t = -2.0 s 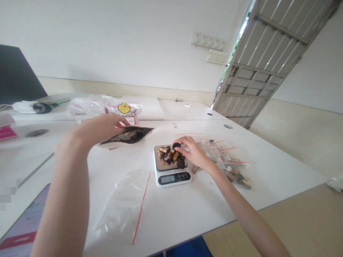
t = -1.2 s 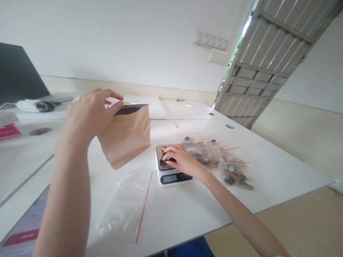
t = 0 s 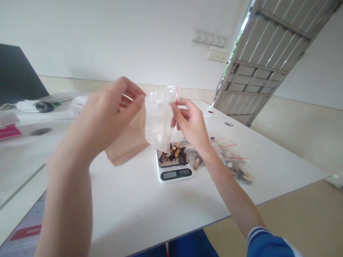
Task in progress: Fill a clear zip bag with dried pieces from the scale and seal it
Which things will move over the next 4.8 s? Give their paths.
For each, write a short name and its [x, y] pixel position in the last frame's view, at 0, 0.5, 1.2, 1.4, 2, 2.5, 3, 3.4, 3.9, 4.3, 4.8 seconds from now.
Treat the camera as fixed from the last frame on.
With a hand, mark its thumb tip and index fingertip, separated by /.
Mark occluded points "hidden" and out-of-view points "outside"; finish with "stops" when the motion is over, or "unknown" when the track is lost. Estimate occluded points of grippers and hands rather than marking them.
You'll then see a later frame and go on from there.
clear zip bag with red seal: [160, 118] [173, 117] [164, 138] [158, 154] [153, 166] [154, 162] [148, 159] [141, 154] [144, 155] [147, 155] [144, 158]
pile of dried brown pieces: [173, 155] [173, 155] [173, 155] [176, 154] [173, 152] [169, 145] [170, 153] [167, 153] [174, 149] [163, 134] [141, 152]
left hand: [144, 99]/[147, 95] [166, 109]/[165, 111] [154, 114]/[148, 123] [148, 137]/[139, 145] [137, 158]/[138, 163] [137, 157]/[139, 161] [130, 153]/[133, 155] [122, 152]/[125, 153] [126, 152]/[130, 153] [129, 152]/[133, 153] [125, 150]/[129, 153]
right hand: [171, 104]/[171, 107] [181, 105]/[183, 103] [174, 156]/[177, 145] [172, 156]/[174, 146] [174, 155]/[176, 152] [159, 134]/[164, 133] [165, 132]/[161, 134] [161, 161]/[159, 148] [171, 150]/[167, 148] [152, 135]/[147, 135] [137, 150]/[129, 149]

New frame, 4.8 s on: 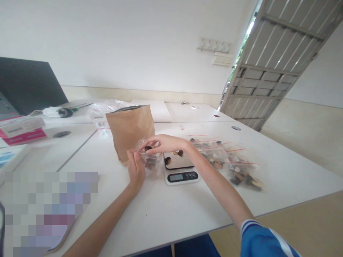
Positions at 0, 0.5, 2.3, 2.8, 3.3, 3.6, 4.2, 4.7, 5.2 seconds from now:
clear zip bag with red seal: [152, 160] [150, 158] [155, 161] [154, 161] [153, 162] [157, 164] [176, 181] [185, 190] [185, 188]
pile of dried brown pieces: [150, 153] [149, 161] [153, 165] [151, 165] [151, 166] [156, 172] [176, 186] [186, 195] [185, 192]
left hand: [136, 152]/[138, 155] [134, 152]/[139, 154] [141, 152]/[143, 156] [140, 152]/[142, 156] [138, 153]/[141, 155] [140, 158]/[143, 160] [158, 171]/[161, 172] [168, 172]/[171, 180] [165, 177]/[167, 176]
right hand: [146, 152]/[139, 151] [164, 160]/[166, 151] [174, 152]/[171, 152] [178, 154]/[174, 157] [163, 148]/[160, 147] [163, 166]/[167, 152] [193, 164]/[185, 167] [208, 168]/[197, 173] [204, 171]/[199, 171]

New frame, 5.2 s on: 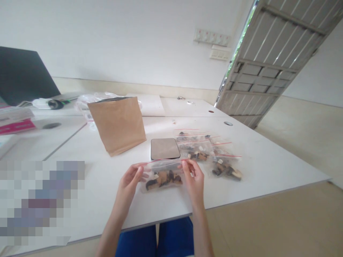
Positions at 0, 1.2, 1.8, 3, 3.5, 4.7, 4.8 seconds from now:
clear zip bag with red seal: [163, 176] [161, 179] [161, 179] [158, 184] stops
pile of dried brown pieces: [163, 180] [161, 182] [161, 180] [158, 187] stops
left hand: [143, 166]/[148, 166] [140, 171]/[141, 173] [143, 171]/[144, 171] [149, 175]/[151, 177] [152, 176]/[153, 174] [157, 175]/[158, 176] [156, 174]/[156, 177]
right hand: [184, 161]/[181, 162] [179, 166]/[177, 166] [176, 167]/[174, 168] [169, 172]/[168, 174] [172, 172]/[168, 169] [167, 172]/[166, 174] [166, 172]/[164, 174]

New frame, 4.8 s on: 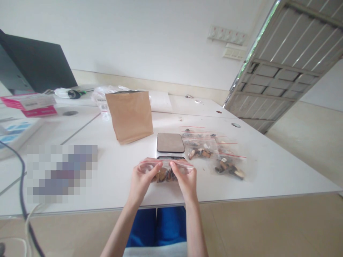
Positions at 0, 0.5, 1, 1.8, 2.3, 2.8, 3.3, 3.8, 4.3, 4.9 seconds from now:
brown paper pouch: [130, 116] [130, 116] [130, 116] [130, 116] [132, 116] [138, 115] stops
clear zip bag with red seal: [166, 172] [166, 173] [164, 172] [206, 160] [200, 163] [202, 164] [202, 164] [204, 165] [170, 149] [144, 135]
pile of dried brown pieces: [165, 175] [165, 175] [162, 174] [207, 164] [199, 167] [201, 168] [201, 168] [202, 169] [171, 154] [144, 139]
left hand: [163, 162]/[162, 165] [165, 166]/[165, 168] [161, 163]/[162, 164] [139, 147]/[142, 145] [131, 133]/[117, 125] [128, 149]/[117, 136] [126, 167]/[127, 157] [127, 166]/[127, 159] [162, 151]/[168, 155] [138, 127]/[143, 135]
right hand: [171, 162]/[170, 164] [169, 164]/[167, 165] [165, 163]/[164, 163] [220, 138]/[224, 140] [199, 157]/[197, 151] [201, 157]/[198, 152] [201, 158]/[198, 154] [204, 159]/[202, 157] [170, 141]/[169, 141] [140, 135]/[145, 136]

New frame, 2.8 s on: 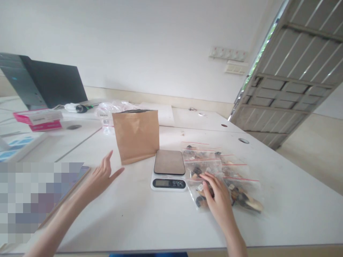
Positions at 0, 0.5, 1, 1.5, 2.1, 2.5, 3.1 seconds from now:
clear zip bag with red seal: [205, 191] [205, 191] [207, 194] [164, 178] [139, 155] [140, 162] [139, 163]
pile of dried brown pieces: [204, 196] [204, 196] [206, 199] [165, 184] [139, 160] [141, 166] [141, 168]
left hand: [123, 169]/[114, 153] [119, 190]/[122, 177] [119, 190]/[122, 179] [153, 181]/[161, 185] [133, 146]/[138, 154] [132, 153]/[139, 160] [131, 154]/[133, 165]
right hand: [204, 182]/[200, 175] [205, 184]/[200, 178] [207, 185]/[205, 183] [164, 167]/[164, 166] [134, 156]/[139, 157] [137, 161]/[139, 166] [134, 161]/[143, 163]

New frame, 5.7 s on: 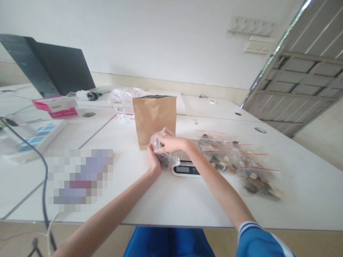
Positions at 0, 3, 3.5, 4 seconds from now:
right hand: [156, 152]/[157, 146] [162, 92]/[152, 89] [162, 101]/[152, 101] [152, 100]/[149, 97]

